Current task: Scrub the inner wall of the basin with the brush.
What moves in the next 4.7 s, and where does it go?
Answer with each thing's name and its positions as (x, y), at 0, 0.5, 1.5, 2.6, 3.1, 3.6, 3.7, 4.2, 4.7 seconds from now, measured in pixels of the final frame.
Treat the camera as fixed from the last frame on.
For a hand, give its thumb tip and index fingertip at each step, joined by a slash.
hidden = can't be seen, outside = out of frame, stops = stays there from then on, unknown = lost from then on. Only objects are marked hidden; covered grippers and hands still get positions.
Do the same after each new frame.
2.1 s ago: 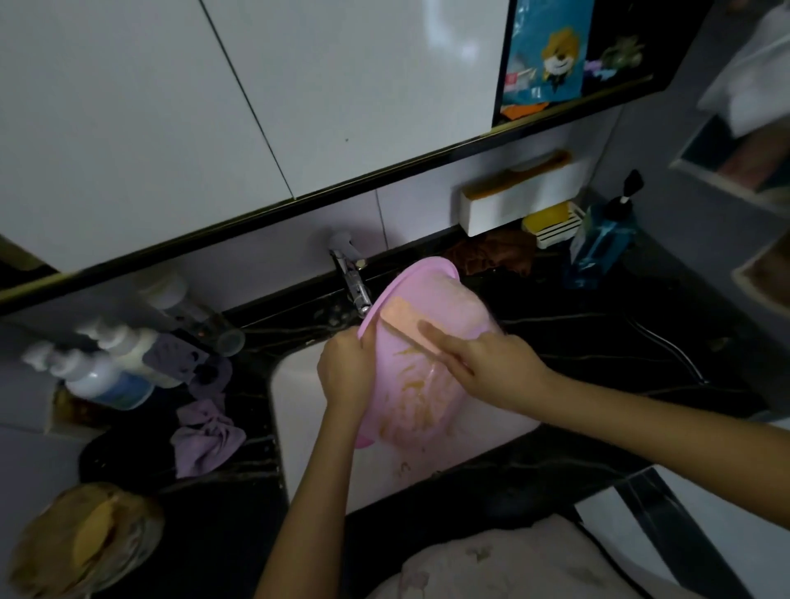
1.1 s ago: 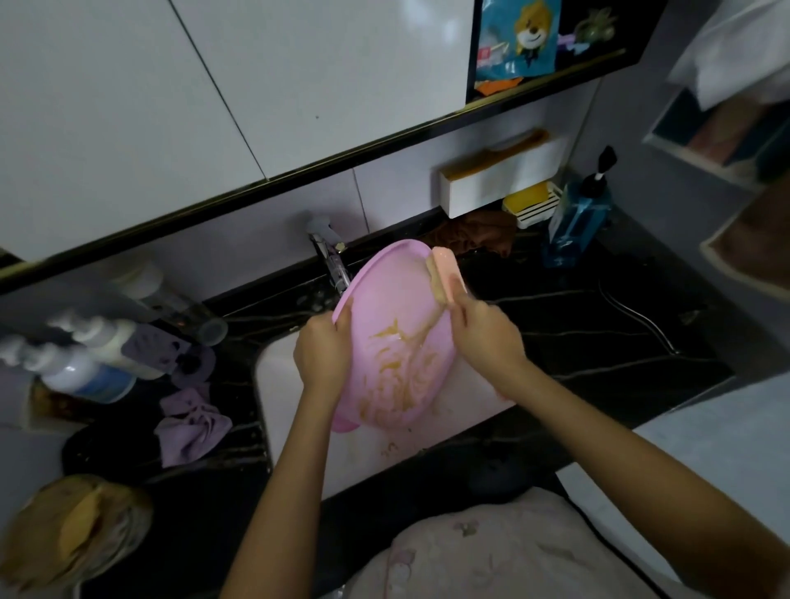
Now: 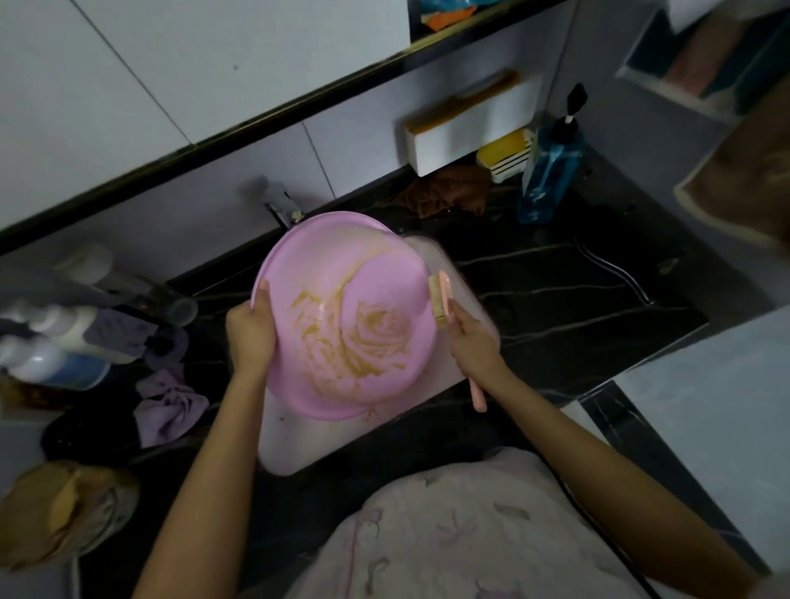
peach long-handled scrub brush: (456, 333) (413, 366) (429, 378) (381, 373) (388, 374) (394, 338) (393, 357) (394, 329) (360, 378)
left hand: (261, 282)/(257, 322) (260, 282)/(260, 322) (266, 281)/(263, 323) (268, 274)/(271, 319) (270, 278)/(274, 321) (267, 279)/(269, 322) (269, 279)/(270, 323) (264, 281)/(268, 325) (268, 280)/(274, 320)
right hand: (448, 305)/(445, 291) (403, 353)/(397, 347) (413, 379)/(409, 386) (369, 369)/(404, 322) (372, 366)/(411, 323) (376, 345)/(413, 299) (374, 349)/(417, 304) (373, 333)/(411, 289) (346, 360)/(386, 325)

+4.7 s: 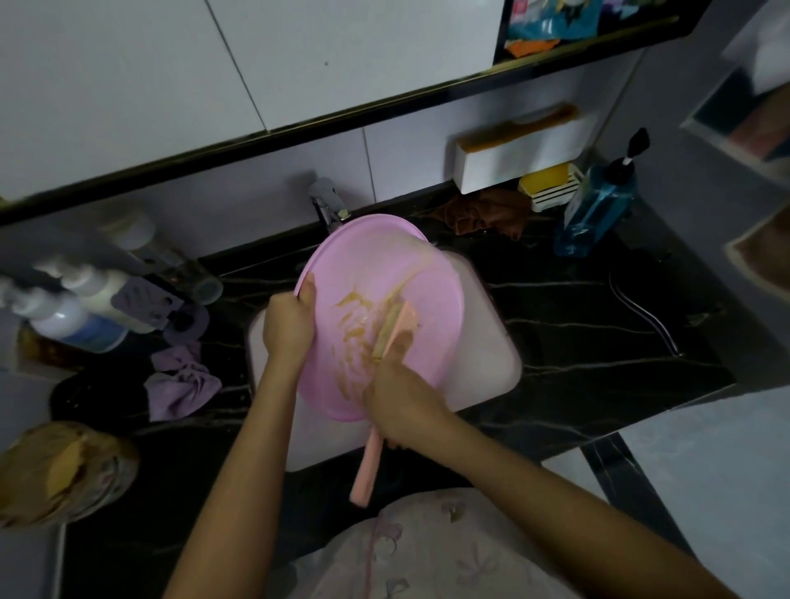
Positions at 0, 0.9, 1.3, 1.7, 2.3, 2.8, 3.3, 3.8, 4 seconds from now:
peach long-handled scrub brush: (385, 385) (403, 360) (385, 364) (408, 344) (426, 335) (392, 361) (410, 377) (372, 402) (374, 397)
left hand: (306, 273)/(305, 314) (299, 275)/(295, 315) (298, 278)/(294, 320) (296, 280)/(293, 322) (311, 273)/(309, 309) (305, 274)/(305, 312) (302, 278)/(302, 314) (291, 279)/(288, 318) (292, 280)/(288, 318)
right hand: (375, 366)/(417, 336) (382, 356)/(430, 320) (370, 364)/(416, 319) (388, 352)/(440, 312) (407, 339)/(429, 314) (370, 358)/(425, 309) (390, 375)/(405, 361) (354, 403)/(404, 354) (352, 393)/(399, 348)

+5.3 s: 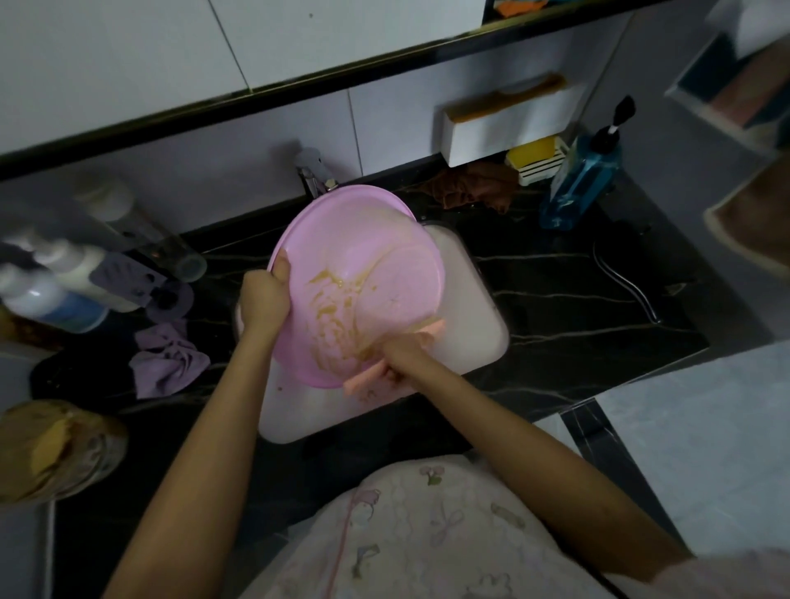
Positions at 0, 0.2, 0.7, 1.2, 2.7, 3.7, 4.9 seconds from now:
peach long-handled scrub brush: (395, 356) (377, 371) (334, 398) (374, 371) (366, 368) (336, 356) (440, 286)
left hand: (278, 249)/(275, 290) (276, 250)/(275, 291) (276, 251)/(274, 293) (274, 251)/(271, 293) (270, 259)/(273, 296) (273, 258)/(276, 297) (278, 273)/(281, 306)
right hand: (367, 351)/(375, 358) (348, 365)/(368, 369) (329, 376)/(345, 371) (333, 361)/(358, 368) (354, 374)/(391, 330) (321, 349)/(380, 303) (424, 290)/(452, 237)

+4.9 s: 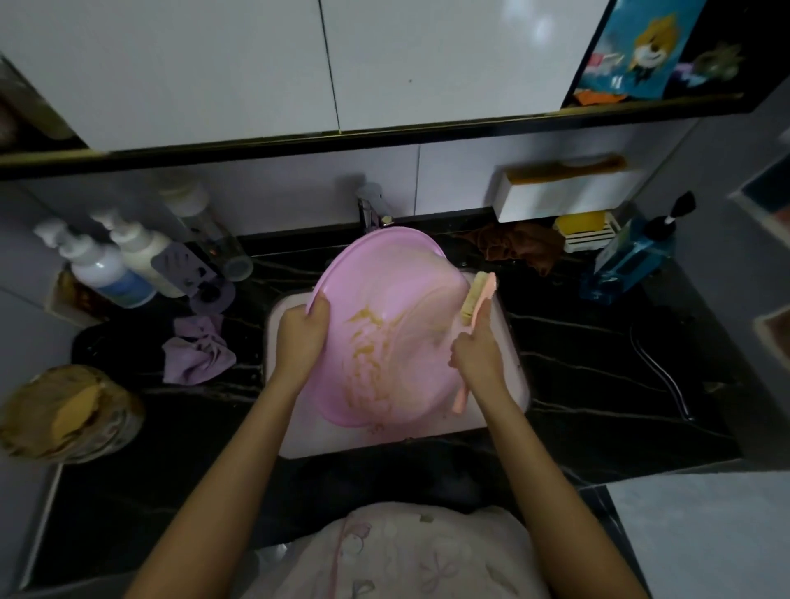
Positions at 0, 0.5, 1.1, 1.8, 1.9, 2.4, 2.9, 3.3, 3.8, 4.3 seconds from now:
pink plastic basin: (386, 326) (378, 326) (394, 329) (394, 325) (396, 324) (398, 327) (407, 327) (417, 333) (418, 335) (409, 334)
peach long-handled scrub brush: (472, 336) (428, 324) (465, 295) (427, 339) (435, 342) (457, 316) (466, 313) (492, 286) (440, 330) (480, 275)
left hand: (321, 293)/(318, 325) (304, 356)/(315, 366) (342, 286)/(332, 324) (337, 285)/(326, 319) (339, 284)/(329, 319) (340, 285)/(332, 322) (353, 292)/(347, 333) (373, 294)/(367, 329) (366, 302)/(360, 332) (351, 296)/(357, 331)
right hand: (456, 337)/(492, 291) (422, 330)/(435, 283) (461, 295)/(453, 255) (425, 345)/(431, 304) (439, 352)/(443, 309) (449, 316)/(462, 276) (466, 315)/(455, 277) (485, 278)/(476, 249) (446, 335)/(418, 301) (480, 272)/(459, 251)

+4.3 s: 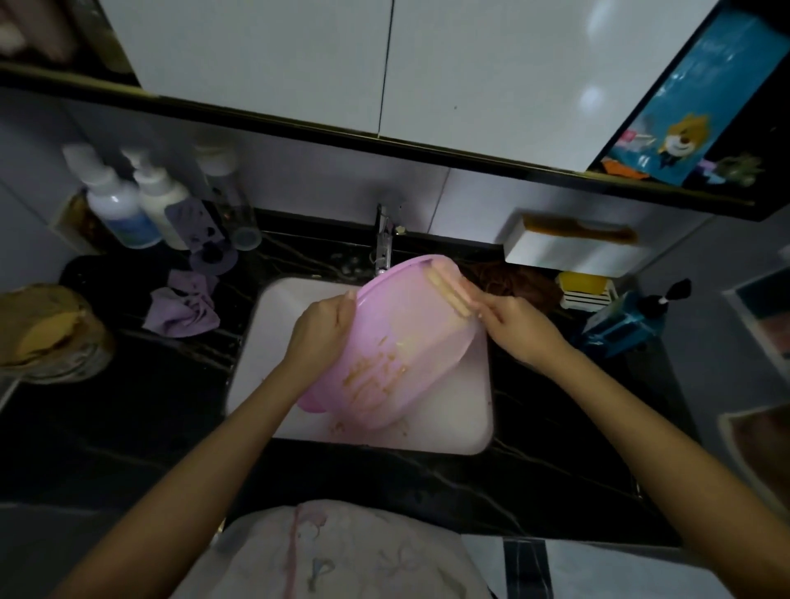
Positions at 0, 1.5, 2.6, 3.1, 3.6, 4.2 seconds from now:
pink plastic basin: (393, 343) (390, 344) (376, 339) (370, 330) (369, 328) (350, 328)
peach long-handled scrub brush: (474, 306) (439, 373) (396, 394) (360, 403) (386, 392) (410, 419)
left hand: (348, 292)/(343, 328) (363, 280)/(356, 318) (337, 267)/(334, 312) (326, 262)/(337, 300) (320, 263)/(322, 305) (266, 301)/(283, 301)
right hand: (475, 303)/(460, 278) (431, 377)/(443, 339) (394, 399)/(406, 355) (369, 423)/(354, 378) (388, 389)/(410, 351) (407, 404)/(439, 378)

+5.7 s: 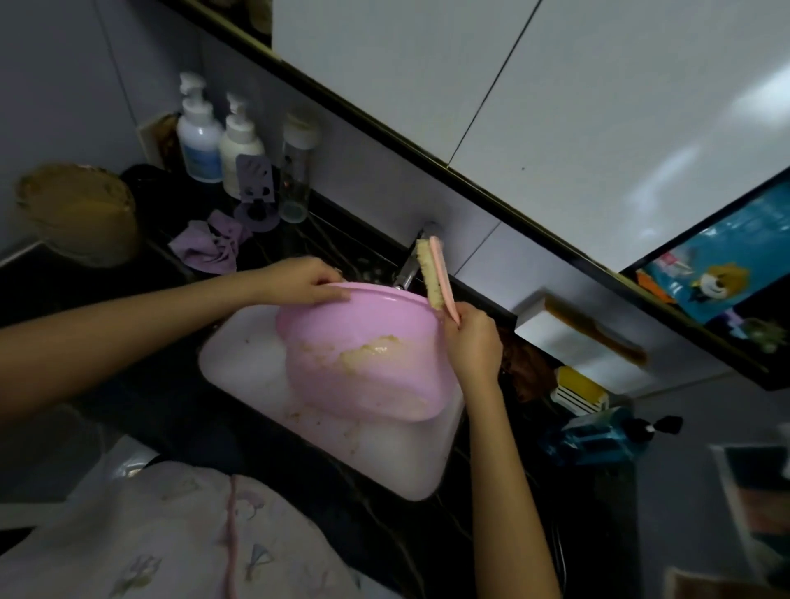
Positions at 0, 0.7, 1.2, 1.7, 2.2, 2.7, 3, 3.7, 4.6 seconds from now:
pink plastic basin: (368, 350) (371, 345) (361, 344) (371, 348) (380, 363) (378, 360) (379, 357) (378, 355) (375, 347)
peach long-handled scrub brush: (449, 306) (475, 358) (433, 352) (439, 366) (467, 383) (428, 389) (455, 422) (447, 409) (417, 353)
left hand: (360, 294)/(326, 300) (371, 278)/(346, 297) (382, 282)/(356, 301) (391, 288)/(365, 307) (392, 304)/(370, 319) (396, 301)/(373, 315) (394, 298)/(369, 315) (389, 296)/(365, 315) (392, 288)/(360, 308)
right hand: (446, 309)/(442, 314) (471, 339)/(472, 319) (437, 341)/(446, 319) (438, 343)/(448, 325) (466, 361)/(475, 362) (427, 372)/(431, 343) (470, 388)/(475, 375) (449, 388)/(469, 373) (422, 349)/(442, 324)

